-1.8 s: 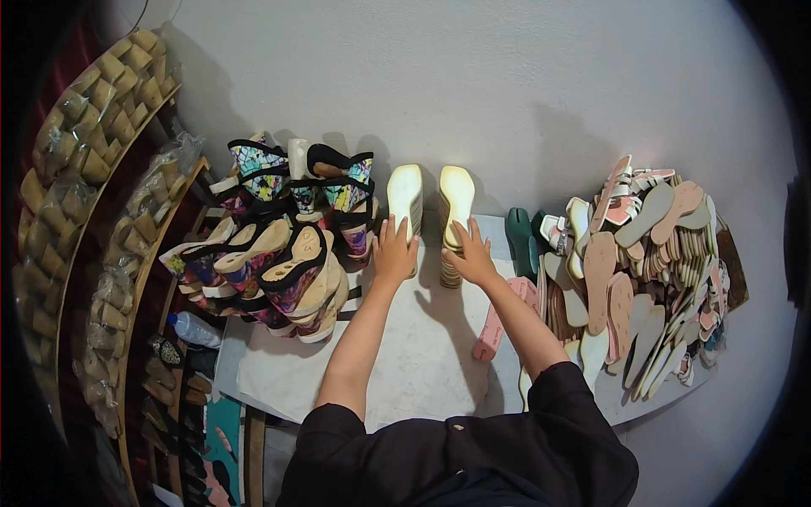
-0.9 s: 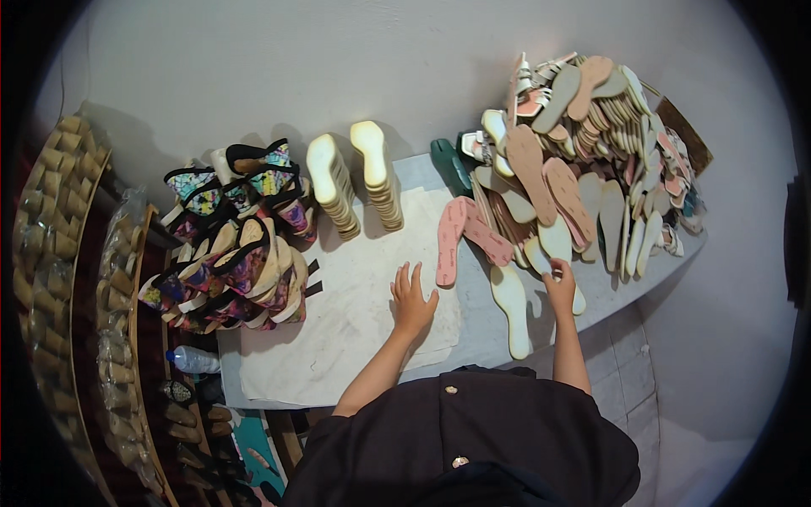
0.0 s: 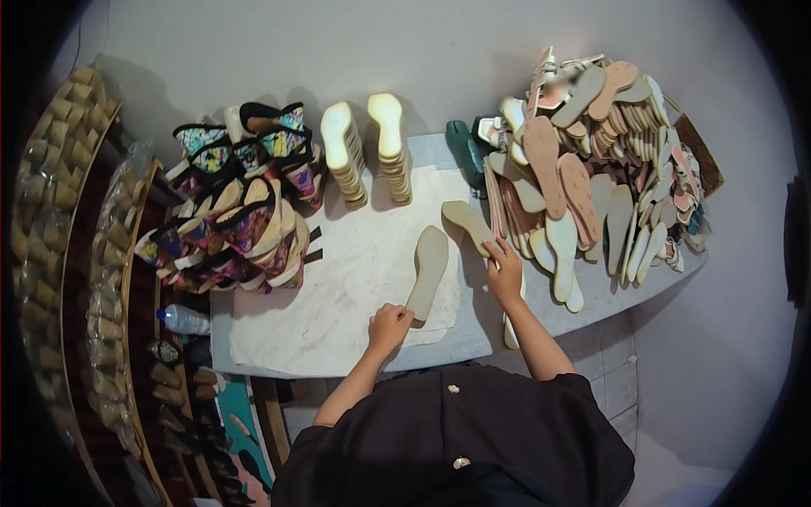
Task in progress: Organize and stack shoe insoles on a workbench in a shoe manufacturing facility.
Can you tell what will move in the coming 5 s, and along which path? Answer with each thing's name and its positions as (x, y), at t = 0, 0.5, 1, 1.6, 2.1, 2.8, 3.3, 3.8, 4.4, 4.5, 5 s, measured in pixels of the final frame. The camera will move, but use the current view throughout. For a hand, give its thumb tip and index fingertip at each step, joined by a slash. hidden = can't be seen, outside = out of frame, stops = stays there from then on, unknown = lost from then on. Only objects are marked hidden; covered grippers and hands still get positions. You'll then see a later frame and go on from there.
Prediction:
grey insole with pink underside: (427, 273) (382, 274) (382, 274) (382, 274) (382, 274) hidden hidden hidden hidden hidden hidden
tan insole with pink underside: (470, 226) (446, 274) (429, 286) (429, 286) (429, 286) hidden hidden hidden hidden hidden hidden
white insole: (509, 332) (509, 332) (509, 332) (509, 332) (456, 290) (439, 285) (433, 277) (433, 277) (433, 277) (433, 277) hidden
pair of white insoles: (560, 257) (560, 257) (560, 257) (560, 257) (560, 257) (560, 257) (554, 254) (512, 287) (448, 266) (442, 266) (439, 284)
left hand: (412, 312)/(405, 319) (427, 341)/(417, 313) (425, 342)/(422, 310) (392, 322)/(386, 303) (420, 321)/(415, 298) (432, 308)/(428, 285) (455, 316)/(457, 290) (445, 308)/(439, 282) (433, 312)/(430, 296) stops
right hand: (490, 261)/(485, 246) (462, 325)/(453, 310) (440, 333)/(457, 309) (477, 300)/(509, 284) (452, 301)/(474, 287) (447, 291)/(466, 276) (554, 291)/(573, 281) (509, 323)/(526, 311) (449, 307)/(469, 290) (446, 307)/(468, 289) (441, 326)/(455, 307)

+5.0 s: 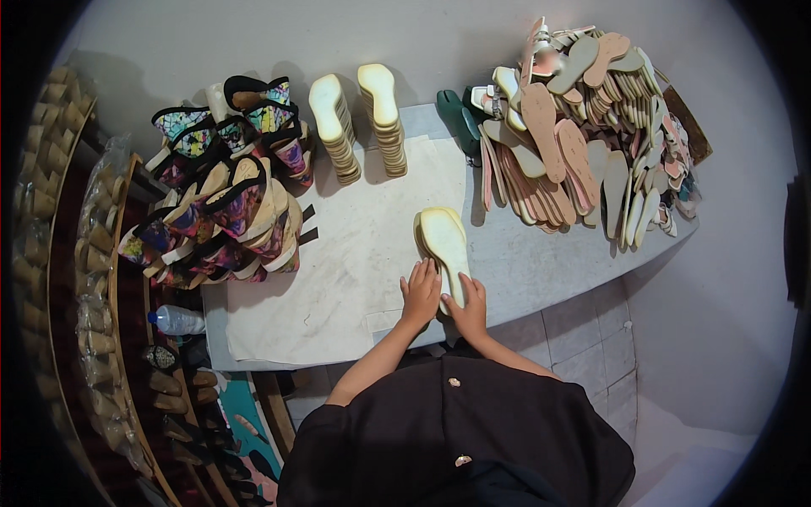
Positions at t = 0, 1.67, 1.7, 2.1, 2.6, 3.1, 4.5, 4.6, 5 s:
pair of white insoles: (446, 253) (471, 251) (471, 251) (471, 251) hidden hidden hidden hidden hidden
small bunch of grey and cream insoles: (613, 193) (584, 176) (572, 180) (485, 223) (447, 249) (450, 249) (456, 242) stops
bunch of white insoles with grey backs: hidden (581, 184) (581, 184) (581, 184) (581, 184) (581, 184) (609, 169) (582, 170) (373, 243)
left hand: (439, 280)/(432, 264) (512, 245)/(500, 223) (519, 244)/(507, 222) (480, 256)/(468, 242) (442, 275)/(425, 263) (447, 267)/(418, 244) (472, 261)/(455, 230) (489, 252)/(463, 221) (392, 250)/(360, 245)
right hand: (449, 297)/(461, 277) (576, 216)/(554, 205) (568, 220)/(545, 210) (496, 263)/(493, 222) (454, 281)/(459, 243) (480, 246)/(487, 219) (586, 197)/(609, 194) (551, 211)/(573, 200) (473, 234)/(483, 193)

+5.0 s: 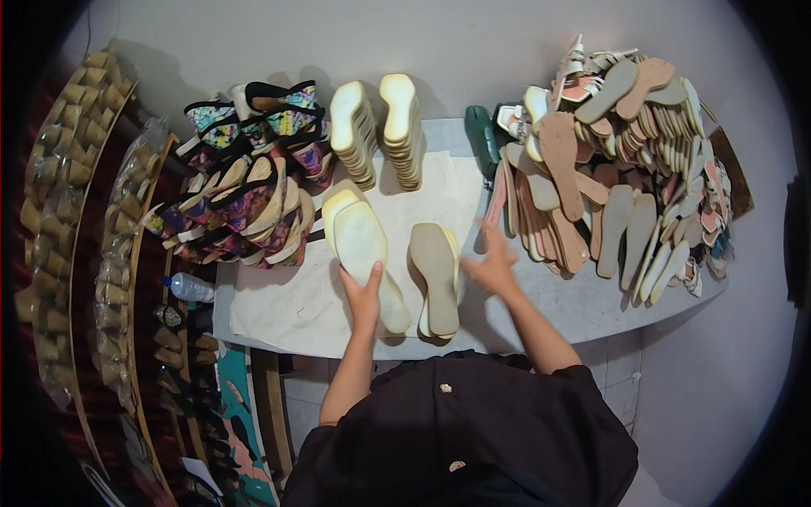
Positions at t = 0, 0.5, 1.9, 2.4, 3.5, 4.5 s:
bunch of white insoles with grey backs: (362, 256) (379, 277) stops
peach insole: (560, 161) (563, 160) (556, 215) stops
grey insole: (536, 179) (536, 179) (531, 179) (505, 221) (436, 266) hidden
white insole with yellow edge: hidden hidden hidden hidden (512, 271) (448, 269)
left hand: (380, 266)/(354, 255) (386, 287)/(347, 269) (444, 288)/(431, 260) (451, 287)/(430, 259) (445, 291)/(423, 257) (445, 284)/(429, 277)
right hand: (467, 262)/(484, 222) (561, 203)/(586, 196) (532, 209)/(562, 193) (502, 260)/(527, 240) (502, 277)/(510, 248) (456, 276)/(455, 278)

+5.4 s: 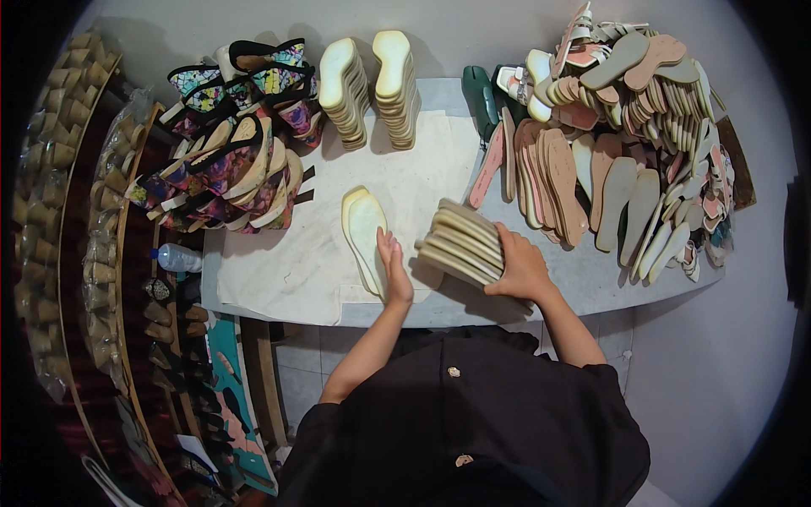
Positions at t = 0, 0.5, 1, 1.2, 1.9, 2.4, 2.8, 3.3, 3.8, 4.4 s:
thick stack of cream insoles: (466, 247) (484, 255) (490, 259) (489, 258) (482, 257) (483, 253) (485, 243) (493, 235) (494, 232) (454, 214)
left hand: (395, 245)/(383, 231) (445, 243)/(430, 221) (473, 275)/(467, 235) (470, 283)/(462, 224) (442, 281)/(451, 227) (458, 283)/(456, 221) (453, 270)/(463, 194) (491, 286)/(496, 190) (525, 239)/(512, 166) (376, 167)/(375, 147)
right hand: (489, 289)/(498, 226) (482, 296)/(493, 232) (479, 302)/(491, 239) (484, 298)/(495, 238) (497, 295)/(507, 235) (495, 286)/(504, 232) (489, 280)/(503, 228) (467, 281)/(502, 224) (474, 286)/(503, 222) (450, 253)/(454, 222)

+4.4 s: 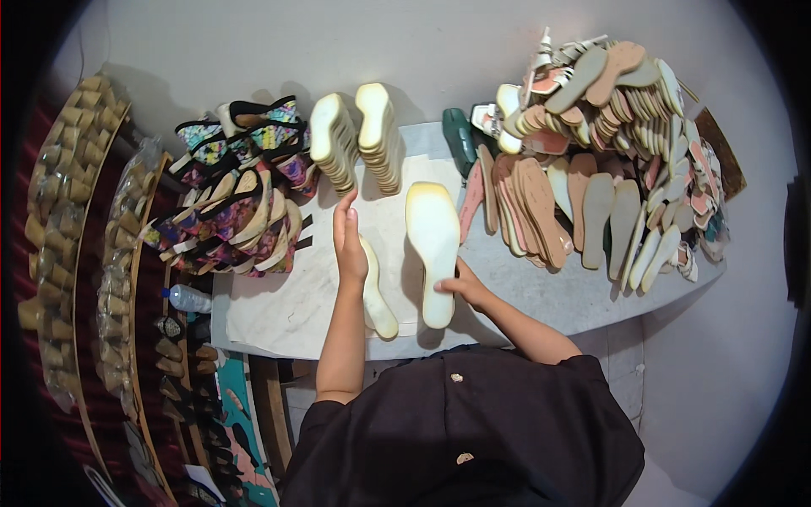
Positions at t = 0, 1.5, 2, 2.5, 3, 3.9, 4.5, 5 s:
bunch of white insoles with grey backs: (376, 294) (356, 278) (325, 273) (437, 253) (491, 294) (484, 283) (473, 291) (478, 291)
thick stack of cream insoles: (433, 250) (399, 233) (391, 238) stops
left hand: (358, 213)/(358, 195) (374, 280)/(334, 253) (348, 277)/(304, 252) (457, 292)/(388, 248) (464, 289)/(464, 274) (471, 289)/(457, 272) (462, 270)/(442, 257) (452, 267)/(442, 253)
right hand: (436, 286)/(440, 258) (397, 250)/(412, 240) (425, 243)/(443, 219) (468, 298)/(466, 268) (516, 304)/(511, 285) (510, 294)/(515, 274) (497, 299)/(503, 275) (561, 243)/(564, 231)

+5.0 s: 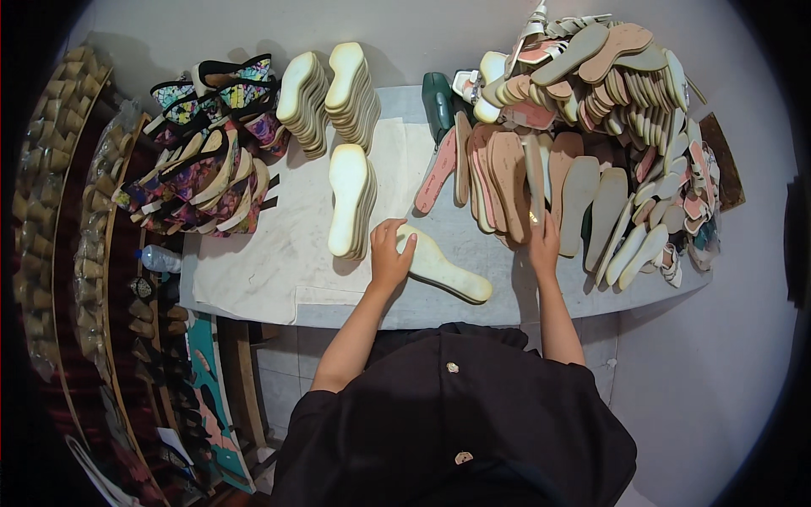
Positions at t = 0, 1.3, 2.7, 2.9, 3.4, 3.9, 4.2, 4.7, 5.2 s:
small bunch of yellow and white insoles: hidden (342, 178) (430, 179) (351, 156) (343, 179) (344, 189) stops
left hand: (414, 238)/(405, 222) (357, 204)/(330, 197) (464, 222)/(432, 189) (374, 202)/(334, 177) (363, 204)/(325, 186) (337, 212)/(304, 196) (306, 221)/(319, 208) (327, 200)/(335, 188) (312, 186)/(320, 173)
right hand: (536, 226)/(543, 213) (422, 264)/(420, 242) (448, 261)/(454, 220) (446, 264)/(445, 228) (461, 258)/(458, 233) (438, 250)/(434, 227) (382, 206)/(388, 191) (363, 195)/(370, 182) (422, 183)/(445, 169)

